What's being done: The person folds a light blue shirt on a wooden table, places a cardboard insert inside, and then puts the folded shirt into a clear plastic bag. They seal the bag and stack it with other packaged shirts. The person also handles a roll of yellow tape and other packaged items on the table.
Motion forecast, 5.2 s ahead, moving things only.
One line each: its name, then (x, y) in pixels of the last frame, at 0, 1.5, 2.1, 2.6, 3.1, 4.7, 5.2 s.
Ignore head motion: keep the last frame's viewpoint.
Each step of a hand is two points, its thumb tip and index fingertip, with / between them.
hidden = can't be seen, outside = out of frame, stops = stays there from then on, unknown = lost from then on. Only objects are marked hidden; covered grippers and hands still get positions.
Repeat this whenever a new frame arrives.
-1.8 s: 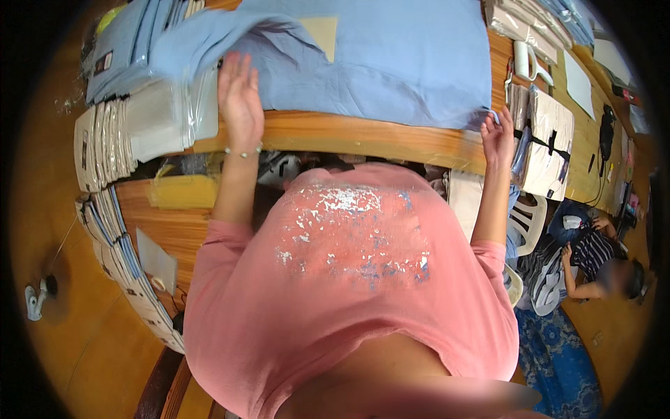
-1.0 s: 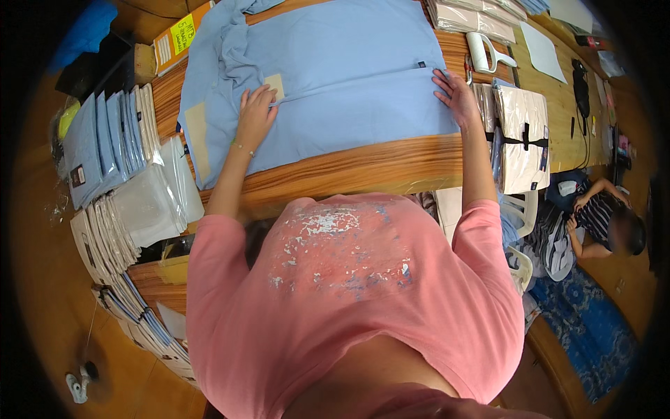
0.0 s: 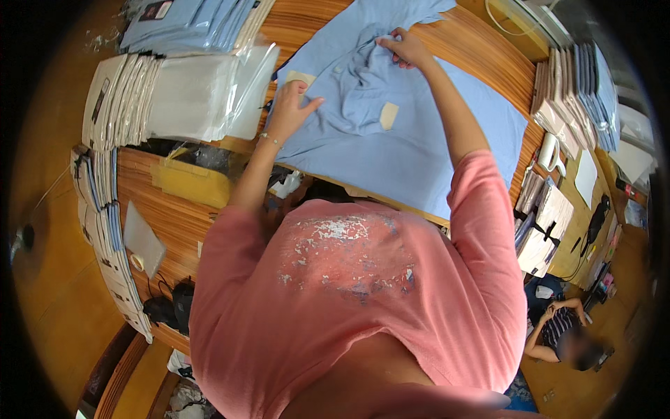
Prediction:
light blue shirt: (398, 131) (412, 137) (418, 133) (394, 152) (364, 144) (398, 157) (396, 155)
left hand: (322, 102)/(305, 85) (264, 152)/(270, 156) (351, 12)/(338, 5) (301, 150)/(294, 137) (305, 159)/(308, 144) (314, 128)/(313, 120) (324, 136)/(320, 128)
right hand: (378, 41)/(391, 39) (463, 196)/(463, 196) (526, 127)/(526, 123) (492, 215)/(491, 205) (303, 52)/(317, 48) (336, 139)/(334, 129) (335, 137)/(334, 131)

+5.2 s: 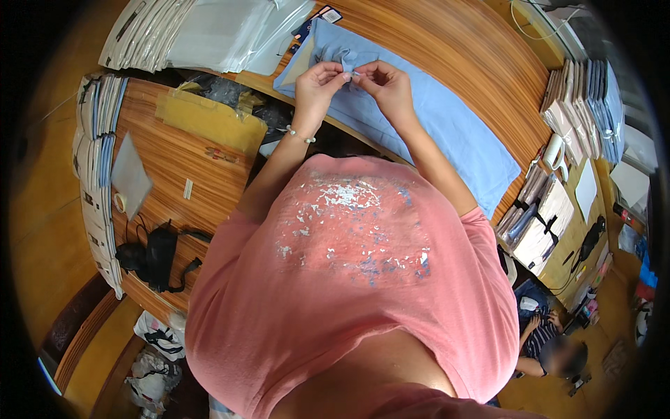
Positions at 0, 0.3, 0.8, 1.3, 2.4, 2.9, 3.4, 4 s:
light blue shirt: (414, 108) (419, 108) (422, 107) (417, 107) (411, 106) (412, 97) (399, 97) (404, 102)
left hand: (346, 75)/(344, 68) (354, 78)/(353, 71) (357, 79)/(357, 72) (355, 76)/(354, 65) (383, 104)/(390, 101) (384, 84)/(380, 79) (356, 56)/(354, 50) (337, 67)/(336, 57)
right hand: (357, 79)/(357, 74) (363, 81)/(363, 78) (363, 82)/(365, 74) (359, 80)/(360, 76) (364, 81)/(359, 75) (382, 77)/(377, 64) (388, 78)/(389, 64) (405, 107)/(397, 86)

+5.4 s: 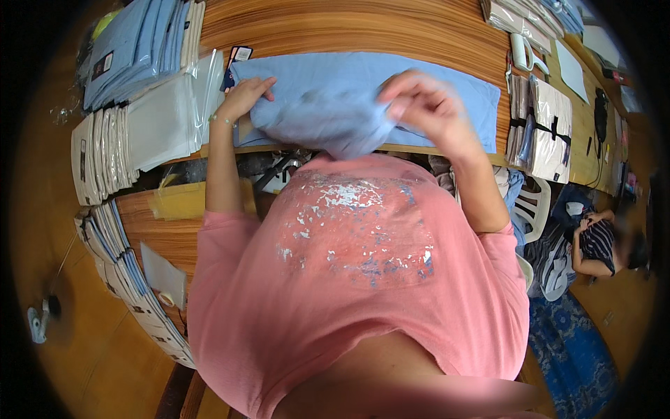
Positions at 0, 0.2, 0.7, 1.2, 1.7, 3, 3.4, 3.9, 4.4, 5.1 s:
light blue shirt: (361, 100) (364, 100) (369, 99) (384, 99) (393, 100) (375, 102) (384, 100) (357, 98) stops
left hand: (269, 82)/(266, 96) (274, 84)/(266, 87) (261, 78)/(251, 70) (399, 127)/(403, 93) (395, 128)/(404, 104) (409, 93)/(411, 76) (348, 68)/(338, 54) (409, 100)/(399, 71) (430, 127)/(417, 89) (440, 148)/(425, 106)
right hand: (399, 114)/(385, 97) (432, 88)/(431, 78) (450, 87)/(451, 83) (495, 90)/(499, 93) (488, 81)/(501, 75) (485, 116)/(480, 104) (473, 113)/(473, 86) (448, 105)/(447, 98) (444, 117)/(446, 114) (444, 123)/(443, 119)

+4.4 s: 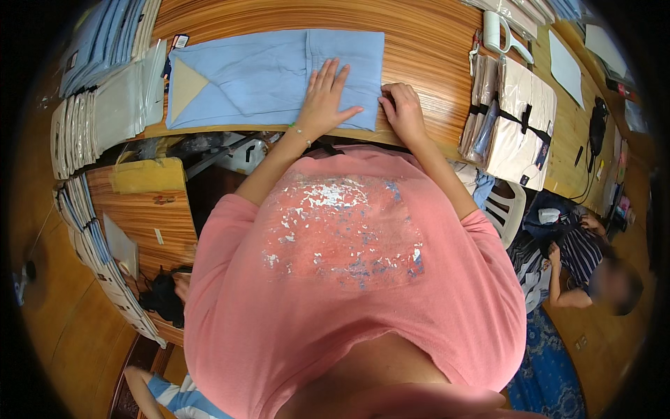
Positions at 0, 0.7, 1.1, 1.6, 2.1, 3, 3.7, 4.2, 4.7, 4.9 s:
light blue shirt: (277, 80) (275, 82) (259, 85) (313, 86) (312, 81) (313, 81) (312, 82) (259, 24) (289, 68) (294, 66)
navy hang tag: (178, 45) (178, 45) (178, 45) (178, 45) (178, 45) (178, 45) (178, 45) outside (358, 87) (360, 88)
left hand: (362, 108)/(347, 66) (374, 133)/(356, 85) (354, 118)/(350, 99) (270, 77)/(281, 71) (262, 77)/(259, 73) (245, 71)/(249, 72) (257, 60)/(242, 63) (231, 57)/(238, 43) (259, 105)/(257, 107) (268, 118)/(260, 120)
right hand: (381, 98)/(384, 94) (381, 105)/(382, 100) (378, 62)/(348, 58) (346, 38)/(333, 28) (343, 32)/(345, 35) (325, 18)/(321, 13) (320, 18)/(331, 12) (398, 48)/(390, 34) (363, 119)/(366, 117) (353, 129)/(357, 126)

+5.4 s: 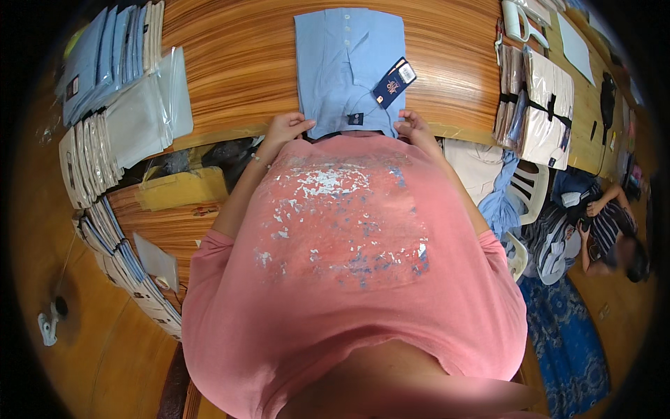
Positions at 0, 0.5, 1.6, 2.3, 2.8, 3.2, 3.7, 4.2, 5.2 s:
light blue shirt: (350, 73) (348, 74) (272, 50) (272, 50) (272, 50) (272, 50) (272, 50) (272, 50) (350, 72)
clear plastic bag: hidden hidden (141, 118) (139, 124) (103, 121) (100, 93) hidden outside outside
navy hang tag: (394, 83) (403, 79) (367, 57) stops
left hand: (314, 122)/(308, 128) (359, 120)/(356, 101) (154, 124)/(147, 122) (157, 122)/(147, 120) (160, 106)/(146, 106) (146, 99)/(133, 99) (196, 5)/outside outside (309, 13)/(304, 11)
right hand: (397, 123)/(399, 115) (416, 70)/(418, 66) (168, 120)/(160, 117) (126, 109)/(129, 105) (87, 76)/(91, 76) (96, 37)/(98, 37) unknown

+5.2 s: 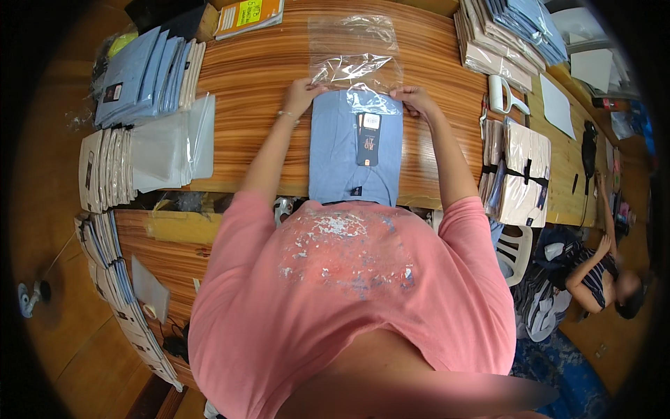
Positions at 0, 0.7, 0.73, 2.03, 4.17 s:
light blue shirt: (355, 149) (359, 144) (359, 144) (357, 145) (372, 91)
clear plastic bag: (354, 61) (361, 74) (361, 75) (358, 130) (368, 90)
left hand: (327, 89)/(323, 85) (326, 125)/(320, 106) (328, 127)/(323, 109) (309, 190)/(314, 184) (366, 121)/(373, 120)
right hand: (391, 96)/(393, 97) (402, 127)/(410, 117) (400, 132)/(408, 121) (396, 190)/(397, 185) (400, 118)/(418, 104)

